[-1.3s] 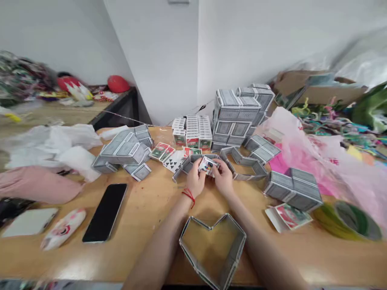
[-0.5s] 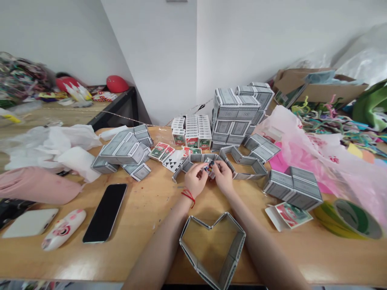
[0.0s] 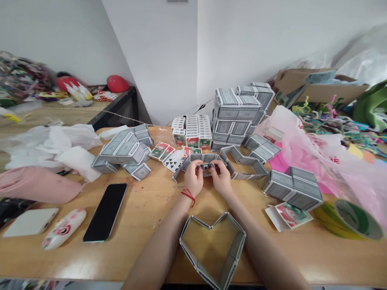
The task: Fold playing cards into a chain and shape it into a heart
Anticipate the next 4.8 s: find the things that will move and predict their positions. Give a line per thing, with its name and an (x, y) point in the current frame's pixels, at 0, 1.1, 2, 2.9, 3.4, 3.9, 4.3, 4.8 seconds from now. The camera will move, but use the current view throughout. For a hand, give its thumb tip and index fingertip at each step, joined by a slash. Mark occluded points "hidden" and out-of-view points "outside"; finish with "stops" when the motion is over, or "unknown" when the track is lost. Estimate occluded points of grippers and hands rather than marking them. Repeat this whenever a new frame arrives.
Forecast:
right hand: (212, 167)/(210, 165) (215, 170)/(209, 166) (213, 166)/(210, 164) (208, 170)/(210, 157) (209, 168)/(208, 162) (210, 169)/(207, 168) (211, 169)/(207, 165) (213, 168)/(209, 168)

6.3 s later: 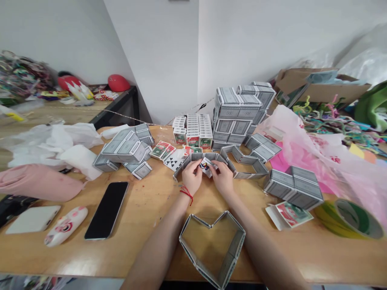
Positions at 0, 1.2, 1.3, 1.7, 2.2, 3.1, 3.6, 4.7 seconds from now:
left hand: (200, 168)/(204, 160) (197, 165)/(199, 159) (199, 165)/(201, 161) (201, 166)/(204, 162) (193, 164)/(191, 155) (211, 175)/(209, 173) (208, 174)/(205, 174) (206, 174)/(205, 178)

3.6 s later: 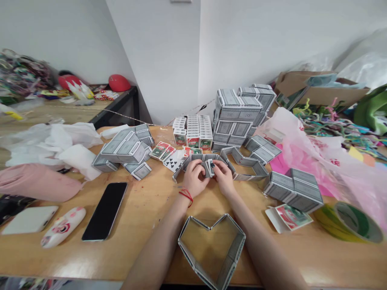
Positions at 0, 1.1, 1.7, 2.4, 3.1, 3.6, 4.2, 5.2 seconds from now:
left hand: (207, 176)/(205, 176) (206, 176)/(205, 180) (208, 167)/(206, 166) (206, 172)/(206, 163) (207, 175)/(204, 159) (203, 175)/(203, 160) stops
right hand: (214, 167)/(212, 163) (209, 170)/(207, 167) (209, 174)/(216, 160) (212, 170)/(216, 160) (209, 170)/(209, 158) (208, 167)/(205, 160) (208, 167)/(204, 167) (206, 172)/(201, 171)

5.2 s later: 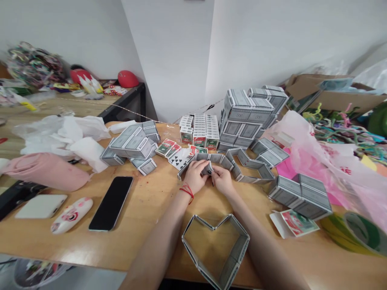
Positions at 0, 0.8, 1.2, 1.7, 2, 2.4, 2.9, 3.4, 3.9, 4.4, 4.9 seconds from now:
folded joker playing card: (207, 169) (209, 172) (209, 172) (208, 166) (203, 169) (202, 172) (197, 172) (201, 171) (205, 171) (205, 169) (196, 180)
left hand: (206, 174)/(210, 162) (207, 168)/(207, 170) (206, 167)/(204, 174) (203, 168)/(205, 168) (202, 174)/(205, 166) (205, 176)/(210, 171) (187, 168)/(187, 163) (188, 169)/(190, 165) stops
right hand: (210, 172)/(206, 170) (213, 166)/(210, 173) (213, 167)/(212, 175) (220, 164)/(216, 169) (218, 165)/(216, 162) (218, 165)/(219, 163) (215, 166)/(217, 169) (210, 171)/(211, 168) (212, 171)/(213, 164) (211, 174)/(213, 172) (200, 185)/(200, 182)

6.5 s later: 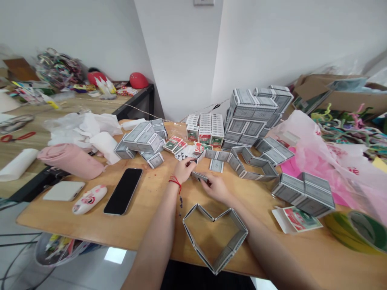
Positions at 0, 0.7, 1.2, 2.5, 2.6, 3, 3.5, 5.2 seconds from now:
open chain of folded gray cards: (212, 154) (212, 154) (211, 154) (213, 155) (215, 155) (217, 160) (216, 160) (213, 154)
left hand: (194, 164)/(197, 161) (195, 163)/(198, 162) (195, 163)/(198, 162) (201, 164)/(202, 162) (201, 164)/(203, 162) (202, 164)/(206, 159) (205, 165)/(206, 153) unknown
right hand: (202, 182)/(196, 176) (204, 182)/(199, 175) (203, 182)/(199, 175) (200, 181)/(197, 178) (200, 181)/(197, 177) (201, 181)/(199, 179) (200, 183)/(197, 180) (215, 170)/(210, 169)

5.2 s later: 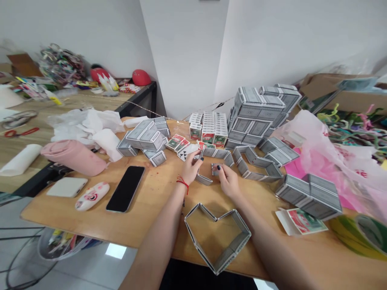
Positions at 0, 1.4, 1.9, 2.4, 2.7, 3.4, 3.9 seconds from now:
folded joker playing card: (204, 180) (204, 180) (204, 180) (210, 186) (205, 189) (203, 189) (201, 188)
open chain of folded gray cards: (216, 153) (221, 156) (218, 159) (213, 152) (211, 149) (209, 151) (207, 153)
black clubs playing card: (187, 153) (205, 155) (220, 158) (223, 163) (230, 159) (231, 158) (227, 161)
right hand: (218, 170)/(213, 169) (225, 165)/(216, 169) (226, 165)/(225, 168) (231, 164)/(230, 164) (234, 163)/(236, 160) (234, 166)/(236, 160) (233, 167)/(231, 162)

